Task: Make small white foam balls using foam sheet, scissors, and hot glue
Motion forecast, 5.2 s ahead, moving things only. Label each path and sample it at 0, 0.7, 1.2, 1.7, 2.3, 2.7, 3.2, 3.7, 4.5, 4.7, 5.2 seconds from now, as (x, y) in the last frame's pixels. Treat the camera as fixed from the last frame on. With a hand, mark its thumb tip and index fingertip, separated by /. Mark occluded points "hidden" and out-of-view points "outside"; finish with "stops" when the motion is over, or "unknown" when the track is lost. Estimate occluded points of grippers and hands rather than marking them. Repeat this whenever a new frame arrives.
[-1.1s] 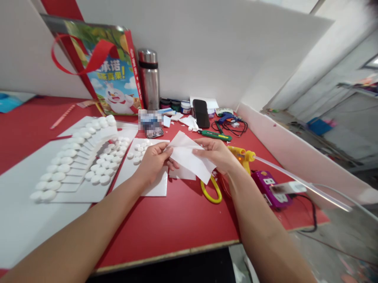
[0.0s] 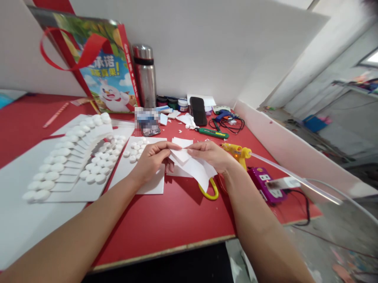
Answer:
thin white foam sheet piece: (195, 167) (190, 162) (195, 172) (195, 168) (197, 165) (178, 156) (180, 159) (177, 153) (180, 155) (178, 156) (174, 155)
left hand: (173, 151)/(180, 149) (178, 150)/(180, 147) (177, 158)/(180, 162) (181, 154)/(178, 153) (179, 156)/(184, 160) (173, 146)/(178, 157) (180, 162)/(175, 169) (177, 149)/(176, 166) (176, 158)/(174, 162) (178, 152)/(175, 163) (173, 154)/(172, 158)
right hand: (184, 153)/(181, 153) (185, 158)/(188, 152) (188, 142)/(177, 149) (176, 161)/(185, 165) (182, 157)/(184, 163) (180, 153)/(183, 159) (182, 159)/(184, 165) (181, 155)/(183, 162) (182, 156)/(184, 164) (181, 154)/(183, 162) (179, 153)/(176, 157)

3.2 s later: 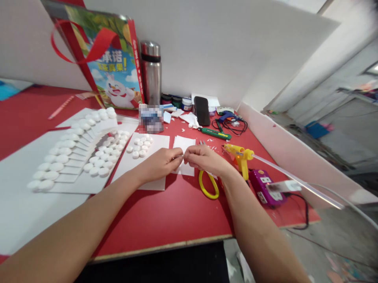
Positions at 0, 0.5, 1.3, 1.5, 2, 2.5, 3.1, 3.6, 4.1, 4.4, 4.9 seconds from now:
thin white foam sheet piece: (183, 157) (180, 151) (183, 153) (181, 154) (178, 153) (193, 167) (193, 166) (196, 165) (193, 165) stops
left hand: (183, 160)/(178, 166) (181, 147)/(179, 163) (179, 156)/(177, 160) (182, 150)/(178, 161) (176, 151)/(176, 156) (179, 152)/(177, 158) (181, 147)/(182, 155) (178, 146)/(179, 156) (178, 146)/(179, 157) (180, 151)/(180, 155) (180, 149)/(188, 146)
right hand: (185, 157)/(187, 164) (184, 153)/(185, 160) (185, 154)/(187, 162) (184, 152)/(186, 160) (182, 151)/(179, 155) (180, 149)/(185, 155) (182, 141)/(184, 150) (182, 141)/(183, 148) (179, 148)/(185, 149) (181, 150)/(184, 152) (180, 145)/(184, 148)

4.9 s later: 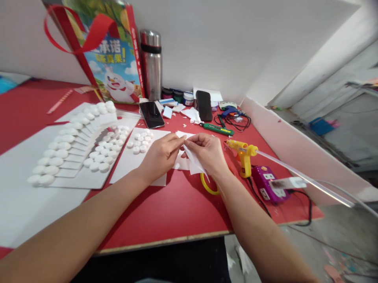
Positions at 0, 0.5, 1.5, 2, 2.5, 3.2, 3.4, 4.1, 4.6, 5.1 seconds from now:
thin white foam sheet piece: (194, 161) (185, 149) (198, 160) (191, 165) (191, 164) (193, 161) (190, 161) (193, 162) (196, 155) (200, 157)
right hand: (182, 140)/(185, 143) (183, 142)/(183, 145) (183, 141)/(186, 144) (181, 140)/(184, 144) (182, 138)/(184, 140) (180, 137)/(184, 142) (180, 138)/(182, 142) (182, 140)/(184, 143) (193, 127)/(186, 139) (187, 134)/(184, 143)

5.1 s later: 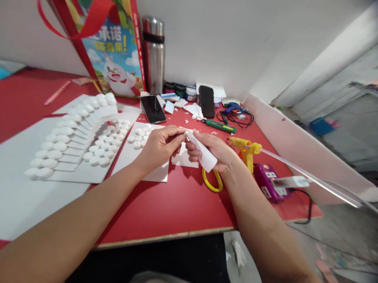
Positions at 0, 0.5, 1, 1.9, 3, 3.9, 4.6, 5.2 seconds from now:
thin white foam sheet piece: (203, 153) (198, 156) (195, 157) (193, 152) (188, 138) (196, 145) (188, 133) (188, 133)
right hand: (190, 130)/(188, 139) (185, 135)/(191, 140) (189, 135)/(191, 141) (186, 133)/(189, 140) (186, 137)/(186, 139) (190, 132)/(186, 132) stops

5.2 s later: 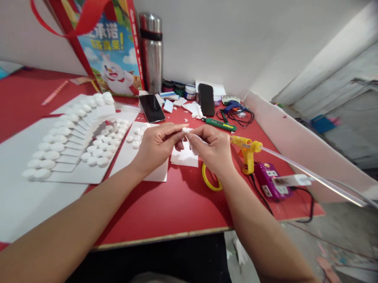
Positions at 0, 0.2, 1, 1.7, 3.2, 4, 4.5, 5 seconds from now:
thin white foam sheet piece: (187, 132) (186, 132) (188, 137) (197, 144) (188, 134) (192, 139) (192, 136) (192, 134)
left hand: (187, 133)/(192, 133) (185, 132)/(190, 134) (193, 140)/(193, 138) (185, 133)/(192, 132) (191, 134)/(192, 134) (183, 131)/(189, 131) (186, 131)/(192, 136) (189, 133)/(194, 129)
right hand: (187, 132)/(189, 140) (186, 133)/(188, 142) (187, 137)/(191, 143) (195, 128)/(183, 133) (186, 135)/(190, 140) (194, 119)/(183, 133) (186, 131)/(189, 139) (190, 131)/(192, 138)

